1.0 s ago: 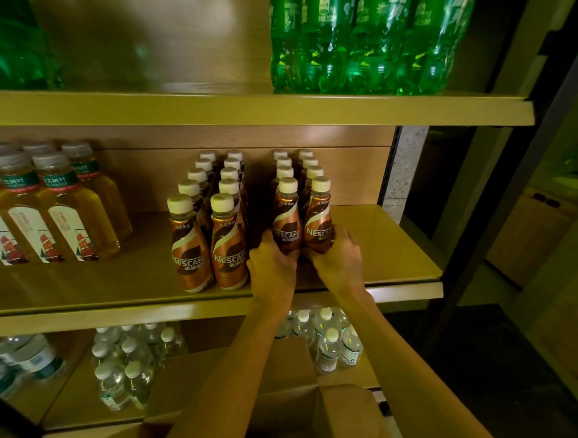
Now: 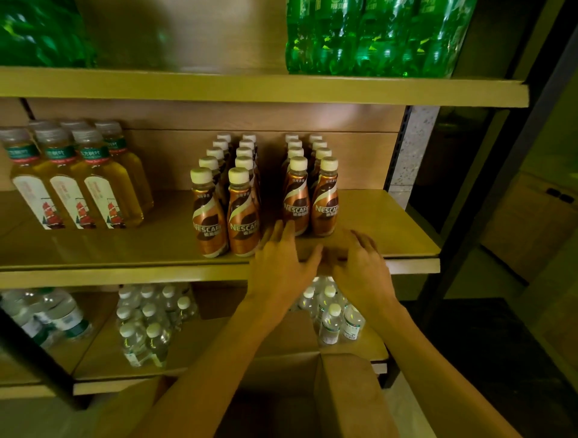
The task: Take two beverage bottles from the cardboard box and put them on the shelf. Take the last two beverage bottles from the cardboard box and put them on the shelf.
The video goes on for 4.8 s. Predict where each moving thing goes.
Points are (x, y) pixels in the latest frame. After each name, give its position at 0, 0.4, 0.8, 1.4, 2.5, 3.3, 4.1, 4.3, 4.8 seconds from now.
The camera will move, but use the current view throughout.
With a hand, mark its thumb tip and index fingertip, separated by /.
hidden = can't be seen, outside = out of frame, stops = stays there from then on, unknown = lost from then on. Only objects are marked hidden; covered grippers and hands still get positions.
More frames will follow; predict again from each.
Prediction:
brown Nescafe coffee bottle: hidden hidden hidden outside (240, 434) (247, 437) (246, 401) (246, 370) (291, 248)
brown Nescafe coffee bottle: hidden outside outside outside (274, 426) (268, 426) (271, 396) (274, 368) (333, 255)
left hand: (320, 243)/(295, 220) (250, 369)/(236, 339) outside outside (250, 432)/(248, 418) outside/(242, 416) (261, 422)/(252, 394) (263, 393)/(255, 365) (308, 273)/(299, 247)
right hand: (328, 256)/(342, 235) (286, 360)/(298, 330) outside/(246, 431) outside outside/(278, 419) outside/(277, 412) (262, 426)/(270, 392) (267, 398)/(276, 363) (316, 278)/(326, 254)

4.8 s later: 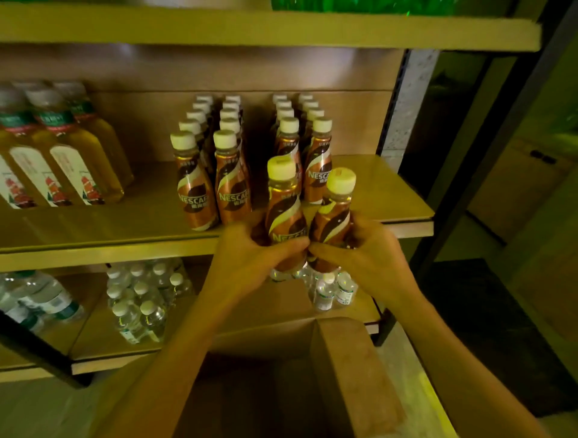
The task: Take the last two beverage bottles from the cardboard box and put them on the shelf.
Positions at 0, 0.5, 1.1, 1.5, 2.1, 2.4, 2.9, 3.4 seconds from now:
brown Nescafe coffee bottle: (285, 219) (296, 180) (289, 182) (289, 179) (293, 180) stops
brown Nescafe coffee bottle: (331, 223) (334, 181) (329, 179) stops
left hand: (305, 244)/(294, 218) (313, 199)/(299, 177) (305, 198)/(288, 178) (306, 194)/(290, 176) (302, 206)/(286, 181) (300, 204)/(284, 179) (267, 157)/(287, 158) (271, 163)/(299, 162)
right hand: (312, 249)/(322, 224) (317, 204)/(327, 191) (311, 199)/(328, 182) (307, 194)/(325, 179) (313, 206)/(330, 185) (310, 204)/(333, 184) (348, 149)/(317, 157) (336, 159)/(312, 165)

